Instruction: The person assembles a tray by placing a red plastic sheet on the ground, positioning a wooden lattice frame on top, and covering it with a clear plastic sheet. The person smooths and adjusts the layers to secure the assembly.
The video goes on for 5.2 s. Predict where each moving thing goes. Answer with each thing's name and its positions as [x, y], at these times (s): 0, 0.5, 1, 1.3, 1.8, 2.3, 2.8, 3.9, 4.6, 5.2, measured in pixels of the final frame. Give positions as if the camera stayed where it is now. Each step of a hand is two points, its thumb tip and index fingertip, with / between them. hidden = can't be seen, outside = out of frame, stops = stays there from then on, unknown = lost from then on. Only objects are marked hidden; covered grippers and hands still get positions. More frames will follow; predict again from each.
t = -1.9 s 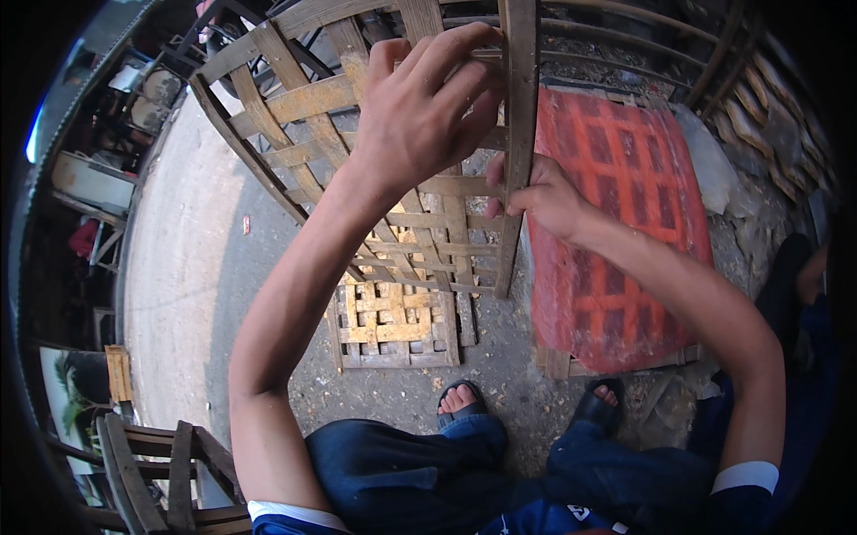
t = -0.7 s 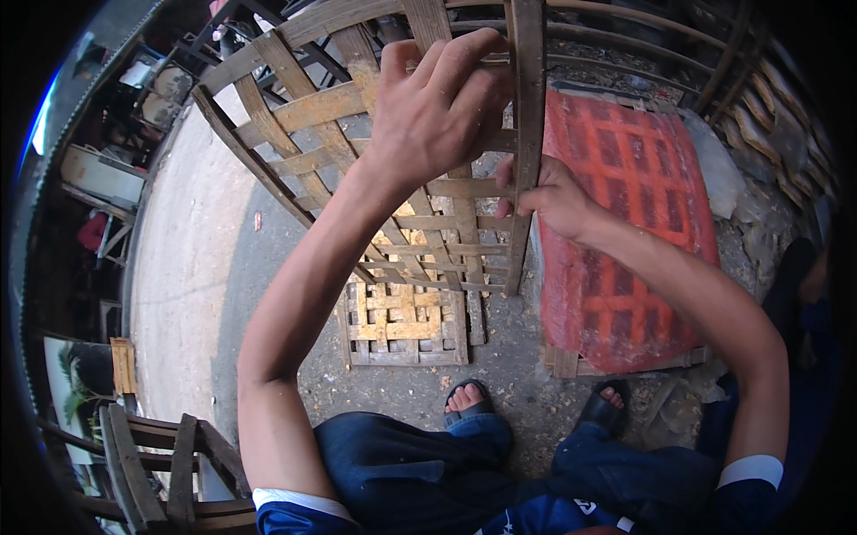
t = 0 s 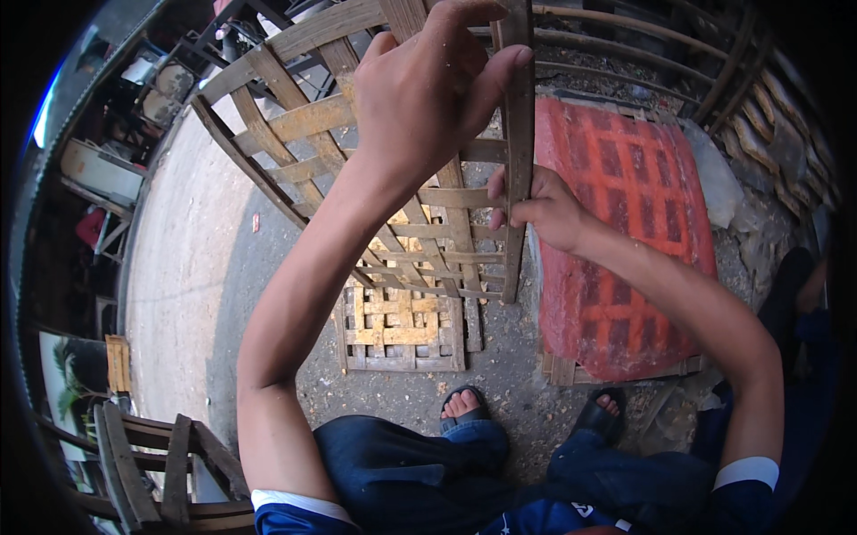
woven wooden lattice frame: [412, 211] [396, 196] [399, 188] [426, 190] [441, 189] [426, 177] [392, 196] [362, 197] [362, 199] [357, 215]
left hand: [515, 57]/[493, 25] [423, 22]/[427, 10] [232, 98]/[207, 72] [380, 85]/[356, 15] [426, 98]/[410, 29] [432, 217]/[451, 170] [261, 82]/[249, 62] [190, 139]/[186, 117] [184, 145]/[177, 130] [172, 171]/[161, 166]
right hand: [515, 216]/[489, 196] [504, 216]/[481, 200] [522, 214]/[507, 189] [539, 210]/[525, 185] [547, 214]/[535, 191] [535, 206]/[522, 180] [515, 186]/[495, 157] [417, 173]/[412, 158] [443, 162]/[421, 144] [491, 261]/[463, 224]

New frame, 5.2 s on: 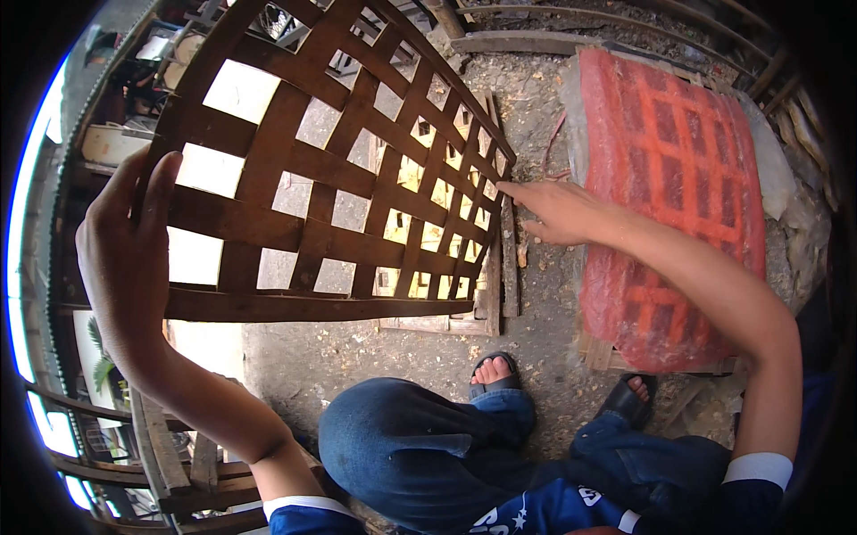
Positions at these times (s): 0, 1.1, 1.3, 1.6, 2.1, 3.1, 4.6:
woven wooden lattice frame: [375, 181] [344, 212] [328, 224] [340, 202] [333, 204] [328, 176] [330, 193]
left hand: [161, 163]/[154, 157] [157, 173]/[149, 155] [155, 173]/[148, 151] [169, 165]/[160, 146] [183, 159]/[175, 141] [176, 134]/[170, 135] [110, 158]/[98, 142]
right hand: [530, 225]/[500, 183] [456, 210]/[416, 166] [403, 246]/[324, 215] [523, 301]/[481, 275] [437, 274]/[344, 275] [463, 216]/[396, 167] [553, 172]/[546, 159]

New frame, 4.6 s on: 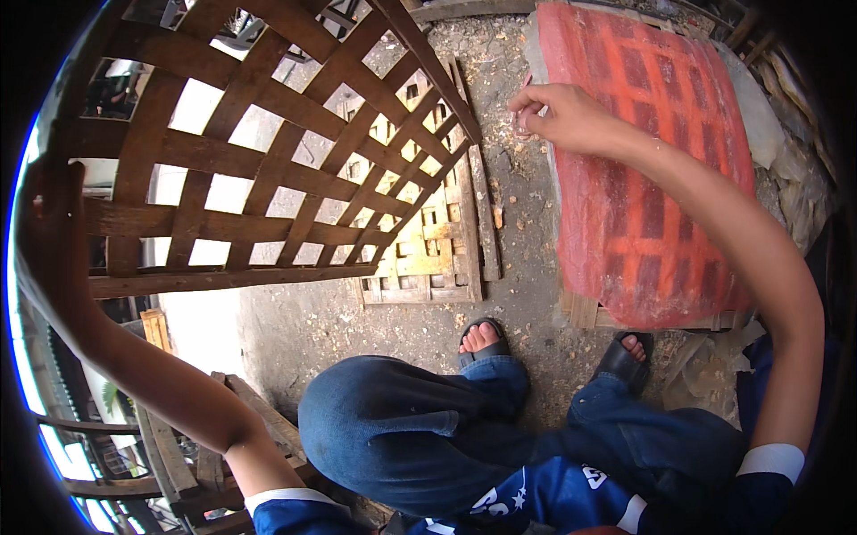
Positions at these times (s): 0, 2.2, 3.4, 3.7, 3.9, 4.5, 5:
woven wooden lattice frame: [297, 167] outside outside outside outside [394, 137] [407, 151]
red plastic sheet: [649, 167] [649, 167] [649, 167] [649, 167] [649, 167] [762, 217] [764, 208]

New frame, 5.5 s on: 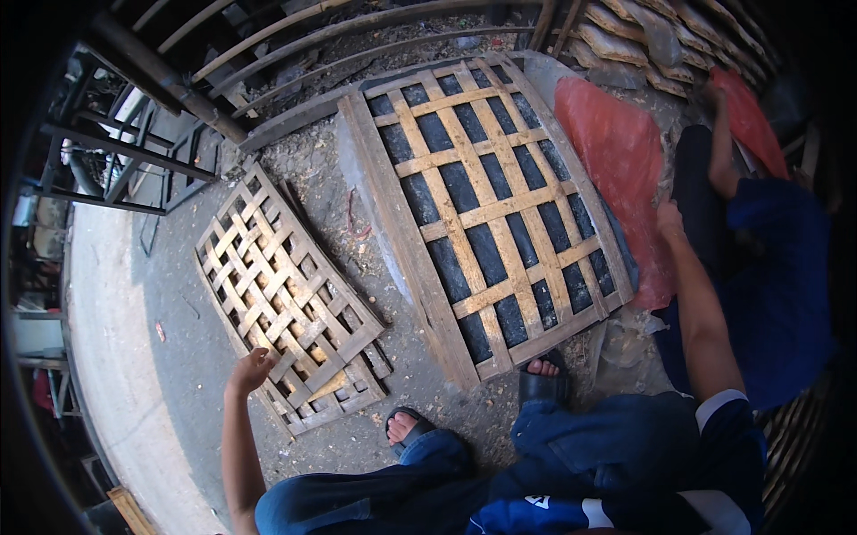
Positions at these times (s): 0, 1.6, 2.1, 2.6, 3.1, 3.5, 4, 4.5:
red plastic sheet: [619, 174] [561, 164] [498, 209] [483, 218] [478, 217] [488, 204] [495, 213] [488, 217]
left hand: [274, 360]/[266, 351] [383, 205]/[365, 181] [384, 178]/[382, 149] [363, 159]/[358, 144] [362, 153]/[337, 143] [374, 160]/[356, 139] [380, 166]/[362, 141] [403, 198]/[363, 162]
right hand: [662, 211]/[665, 197] [455, 287]/[441, 270] [472, 316]/[467, 303] [564, 162]/[578, 141] [588, 172]/[601, 178] [593, 164]/[603, 153] [475, 325]/[451, 268] [482, 329]/[453, 275]

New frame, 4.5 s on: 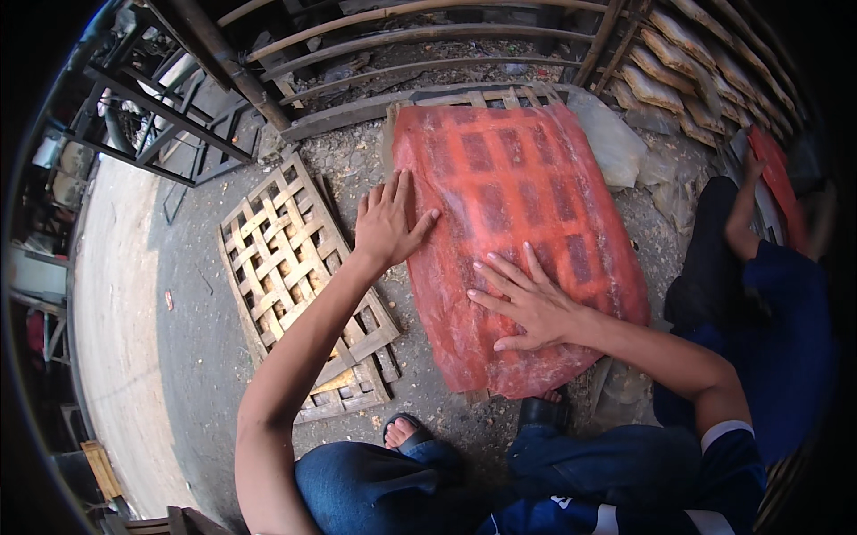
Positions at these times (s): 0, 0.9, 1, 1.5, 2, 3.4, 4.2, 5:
woven wooden lattice frame: [301, 267] [301, 267] [301, 267] [306, 277] [314, 276] [434, 194] [512, 213] [512, 227]
left hand: [436, 212]/[401, 170] [417, 210]/[397, 179] [408, 209]/[391, 179] [268, 293]/[244, 294] [270, 322]/[266, 327] [278, 191]/[313, 208] [401, 209]/[427, 220] [419, 234]/[414, 246]
right hand: [495, 347]/[474, 292] [445, 326]/[418, 276] [429, 293]/[406, 244] [405, 242]/[394, 199] [409, 247]/[396, 205] [487, 223]/[489, 176] [624, 143]/[602, 155] [597, 167]/[598, 169]

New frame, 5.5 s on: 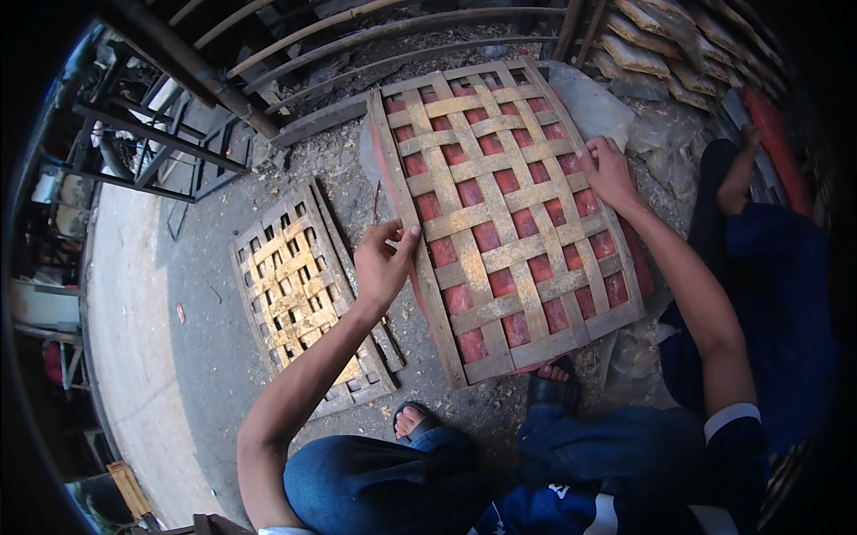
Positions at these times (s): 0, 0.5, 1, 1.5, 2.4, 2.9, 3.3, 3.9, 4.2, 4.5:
left hand: [417, 229]/[403, 225] [333, 213]/[316, 213] [367, 293]/[365, 276] [414, 226]/[414, 182] [400, 241]/[421, 202] [402, 242]/[421, 203] [400, 242]/[417, 205] stops
right hand: [582, 151]/[590, 148] [569, 135]/[573, 114] [502, 232]/[490, 187] [465, 282]/[446, 231] [469, 349]/[435, 299] [468, 349]/[438, 304] [483, 271]/[458, 231] [549, 179]/[550, 136] [513, 233]/[505, 179] [461, 296]/[434, 248]

